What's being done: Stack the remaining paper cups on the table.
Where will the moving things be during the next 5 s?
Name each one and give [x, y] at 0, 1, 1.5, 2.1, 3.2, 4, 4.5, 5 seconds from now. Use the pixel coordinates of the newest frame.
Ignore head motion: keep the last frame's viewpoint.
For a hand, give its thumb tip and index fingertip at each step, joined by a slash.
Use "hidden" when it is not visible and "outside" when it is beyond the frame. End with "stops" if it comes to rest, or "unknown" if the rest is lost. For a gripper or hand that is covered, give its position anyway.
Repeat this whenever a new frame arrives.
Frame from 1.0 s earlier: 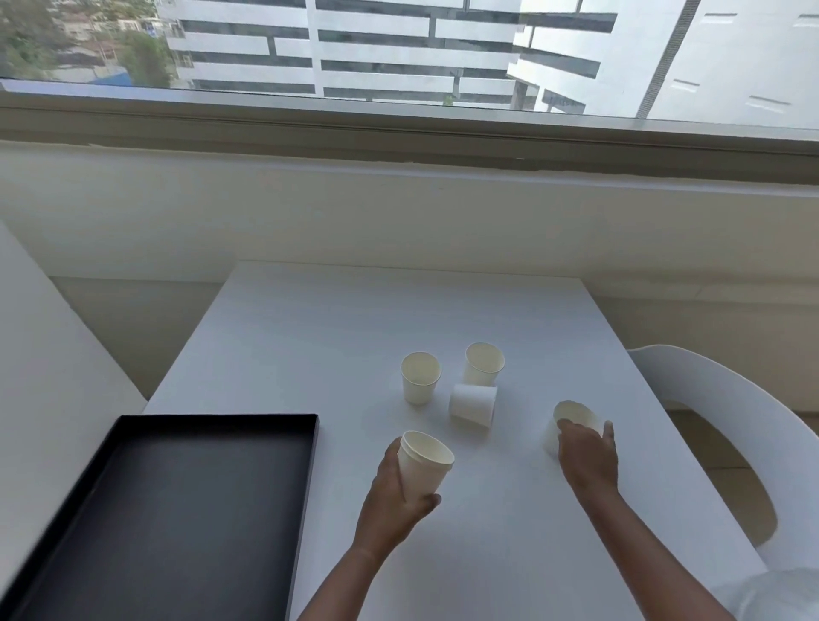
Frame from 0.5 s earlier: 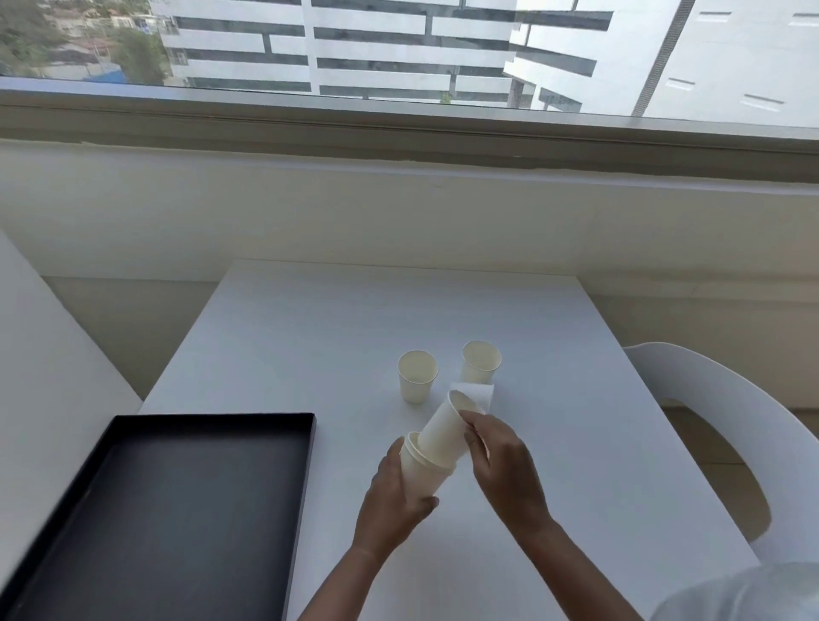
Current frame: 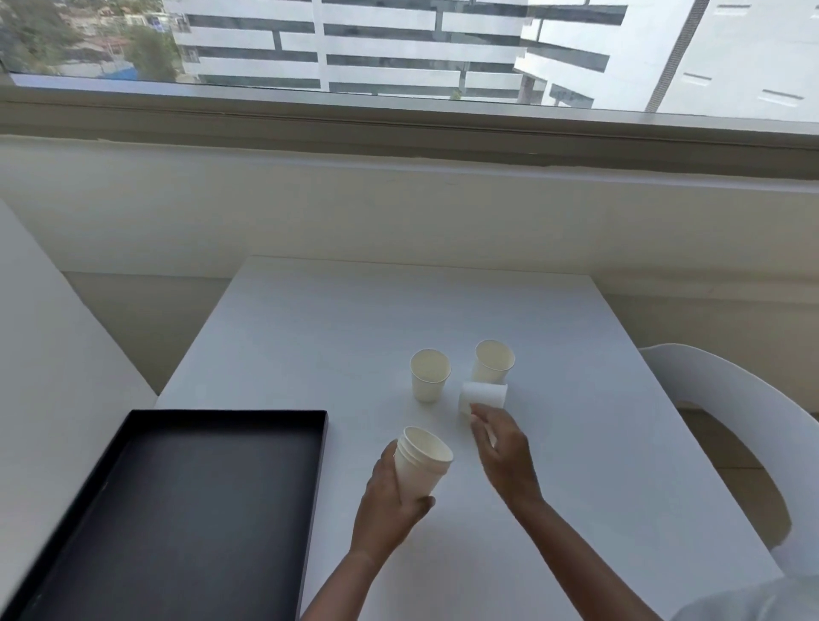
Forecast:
stack of white paper cups: [420, 465] [413, 472] [405, 455] [394, 450] [394, 453] [392, 458] [393, 460] [408, 481]
white paper cup: [482, 398] [434, 429] [405, 431] hidden hidden hidden hidden hidden
white paper cup: [493, 362] [493, 362] [493, 362] [493, 362] [493, 362] [488, 362] [464, 378] [415, 438]
left hand: [432, 496]/[402, 438] [425, 499]/[399, 440] [424, 481]/[392, 431] [414, 475]/[378, 433] [413, 482]/[378, 435] [411, 488]/[377, 440] [410, 492]/[378, 442] [427, 510]/[394, 455]
right hand: [475, 420]/[470, 408] [457, 421]/[449, 425] [421, 429]/[412, 430] [442, 382]/[438, 375] [435, 421]/[428, 422] [501, 380]/[486, 359] [482, 373]/[474, 366] [434, 441]/[421, 431]

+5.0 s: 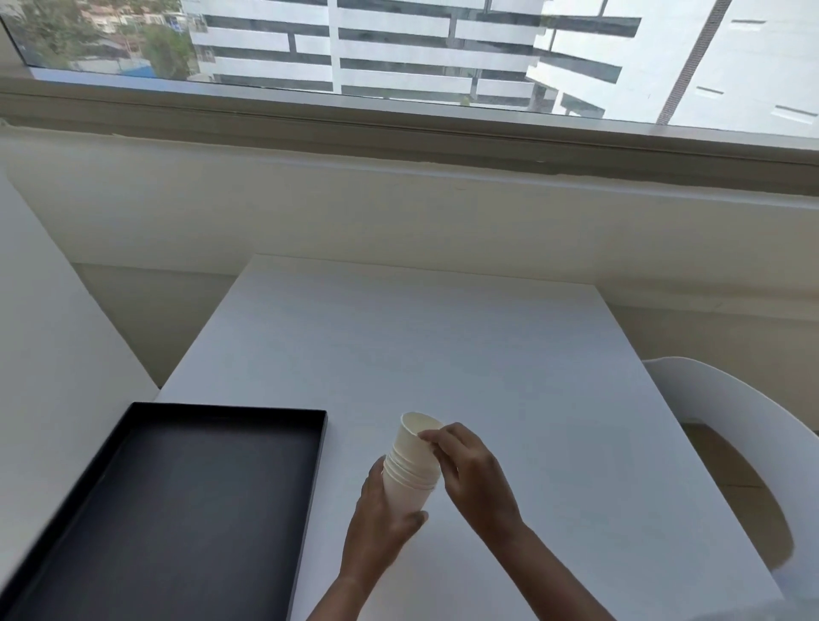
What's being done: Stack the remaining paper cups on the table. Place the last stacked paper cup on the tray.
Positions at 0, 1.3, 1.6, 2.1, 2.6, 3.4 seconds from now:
stack of white paper cups: [408, 484] [396, 579] [382, 607] outside outside outside
left hand: [426, 514]/[395, 457] [416, 612]/[391, 548] outside/[363, 562] outside/[192, 583] outside outside
right hand: [436, 444]/[423, 433] [416, 538]/[361, 578] [402, 570]/[375, 591] outside outside/[338, 606] outside

